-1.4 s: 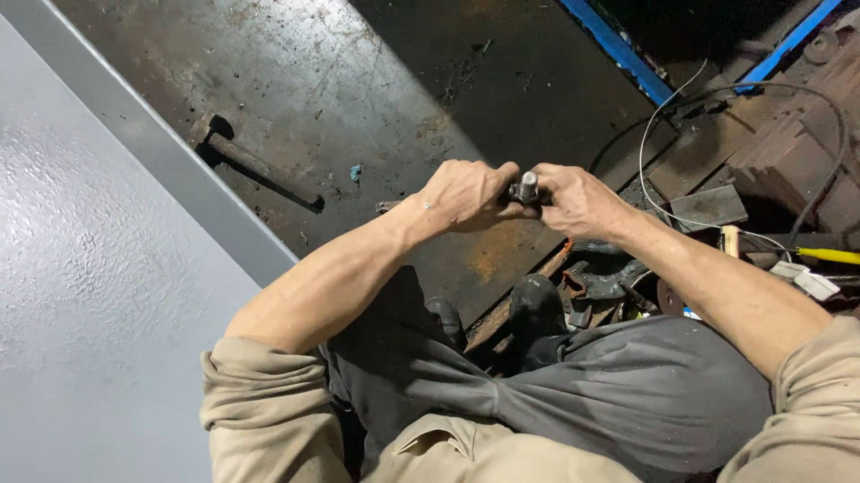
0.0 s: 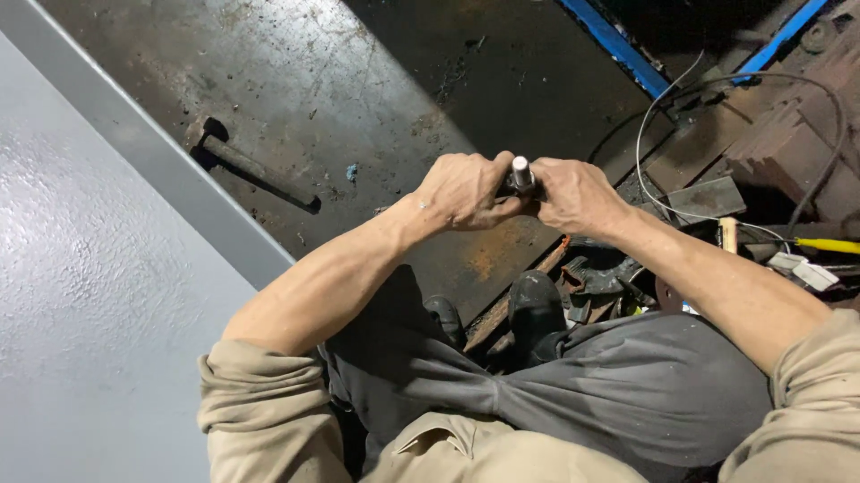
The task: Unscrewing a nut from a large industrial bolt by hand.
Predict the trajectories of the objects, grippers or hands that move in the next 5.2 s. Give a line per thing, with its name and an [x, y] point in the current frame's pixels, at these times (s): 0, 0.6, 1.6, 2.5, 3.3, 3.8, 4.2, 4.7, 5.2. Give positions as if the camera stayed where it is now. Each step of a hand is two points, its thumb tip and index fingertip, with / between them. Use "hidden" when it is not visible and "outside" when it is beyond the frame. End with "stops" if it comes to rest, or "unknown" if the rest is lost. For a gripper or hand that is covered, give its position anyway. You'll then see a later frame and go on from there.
left hand: [518, 198]/[496, 173] [513, 200]/[491, 173] [529, 211]/[490, 181] [516, 211]/[490, 183] [511, 208]/[489, 180] [514, 211]/[488, 187] [519, 216]/[486, 187] [510, 213]/[488, 190] [514, 215]/[490, 194]
right hand: [538, 195]/[538, 188] [537, 195]/[534, 180] [512, 208]/[526, 188] [510, 220]/[522, 196] [528, 210]/[524, 204] [509, 216]/[524, 202] [532, 211]/[525, 209] [514, 219]/[532, 209] [531, 213]/[526, 209]

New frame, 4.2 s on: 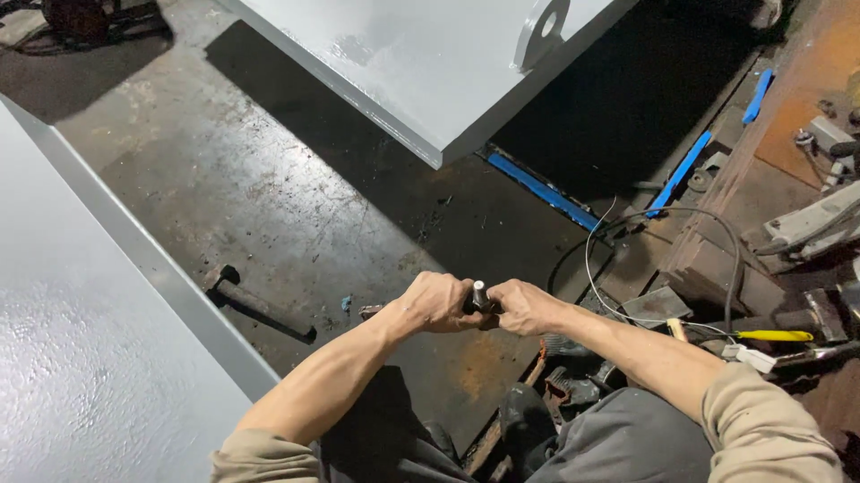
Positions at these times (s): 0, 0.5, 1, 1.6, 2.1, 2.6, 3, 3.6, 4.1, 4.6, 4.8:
right hand: [497, 316]/[493, 315] [483, 323]/[499, 315] [497, 318]/[494, 315] [478, 319]/[483, 307] [481, 319]/[489, 309] [480, 317]/[480, 313] [486, 320]/[482, 299] [478, 320]/[483, 318] [493, 322]/[484, 321] [481, 327]/[492, 322] [486, 325]/[489, 313]

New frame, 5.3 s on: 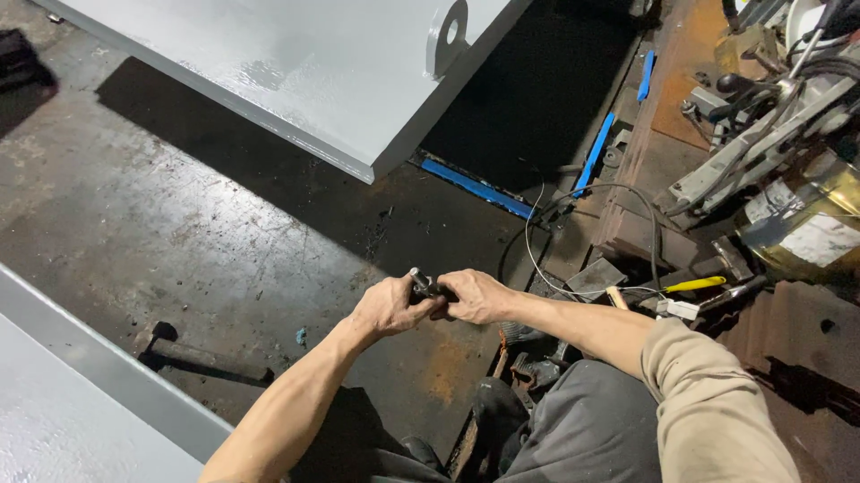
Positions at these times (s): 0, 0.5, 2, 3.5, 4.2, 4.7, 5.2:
left hand: [439, 301]/[412, 290] [436, 299]/[411, 289] [436, 293]/[412, 286] [436, 279]/[410, 286] stops

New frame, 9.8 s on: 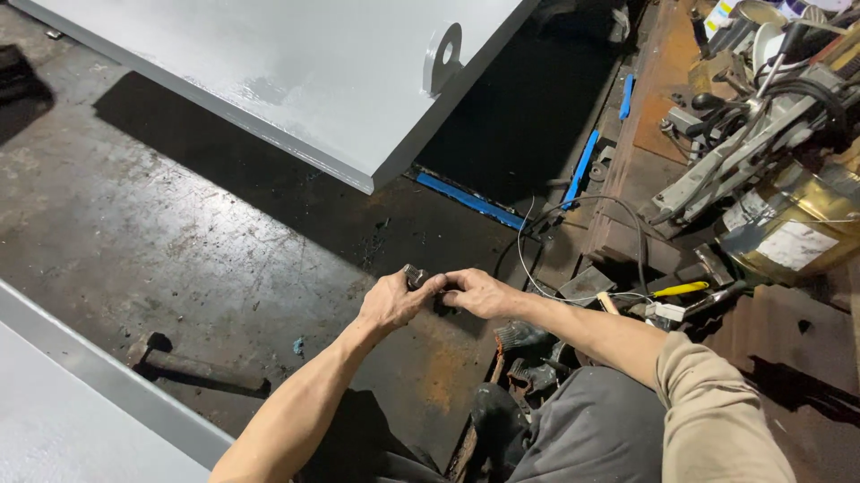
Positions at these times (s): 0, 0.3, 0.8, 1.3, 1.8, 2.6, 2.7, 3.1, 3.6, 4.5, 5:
left hand: [441, 279]/[416, 291] [444, 277]/[416, 295] [442, 275]/[418, 302] [441, 279]/[415, 302] [440, 274]/[421, 297] [439, 267]/[427, 296] [440, 270]/[420, 302] [439, 268]/[415, 301] [439, 263]/[421, 298] stops
right hand: [444, 300]/[432, 291] [446, 295]/[445, 281] [445, 296]/[444, 281] [442, 302]/[436, 289] [439, 300]/[428, 290] [439, 290]/[433, 280] [438, 295]/[440, 278] stops

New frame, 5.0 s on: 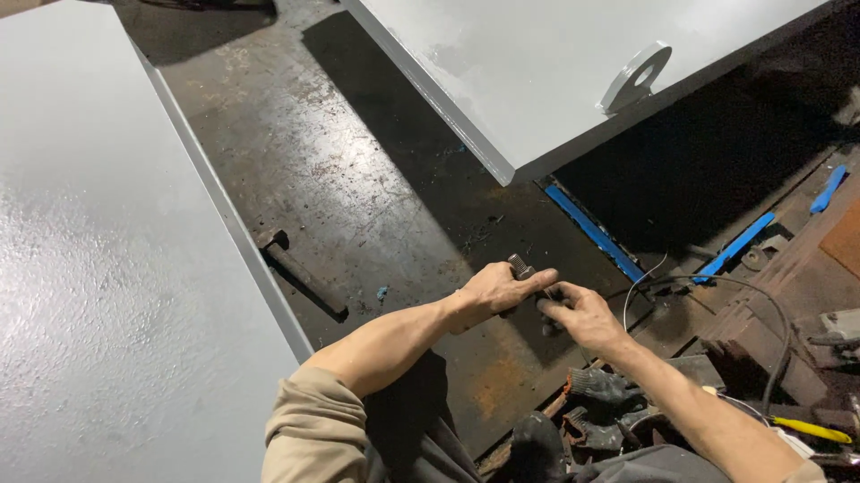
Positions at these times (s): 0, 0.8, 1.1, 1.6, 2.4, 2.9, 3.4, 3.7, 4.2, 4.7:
large steel bolt with hex nut: [532, 284] [553, 283] [532, 289] [506, 309] [521, 288] [527, 285] stops
left hand: [554, 277]/[524, 304] [518, 249]/[498, 300] [535, 255]/[534, 297] [527, 307]/[526, 310] [525, 293]/[510, 290] [525, 277]/[513, 289] [519, 272]/[512, 293] [526, 281]/[512, 281] stops
right hand: [543, 307]/[545, 298] [558, 285]/[558, 306] [537, 294]/[529, 313] [537, 316]/[542, 274] [531, 304]/[543, 322] [539, 296]/[539, 314] [541, 291]/[541, 308] [538, 290]/[550, 298] [541, 292]/[540, 313] [536, 296]/[537, 311]

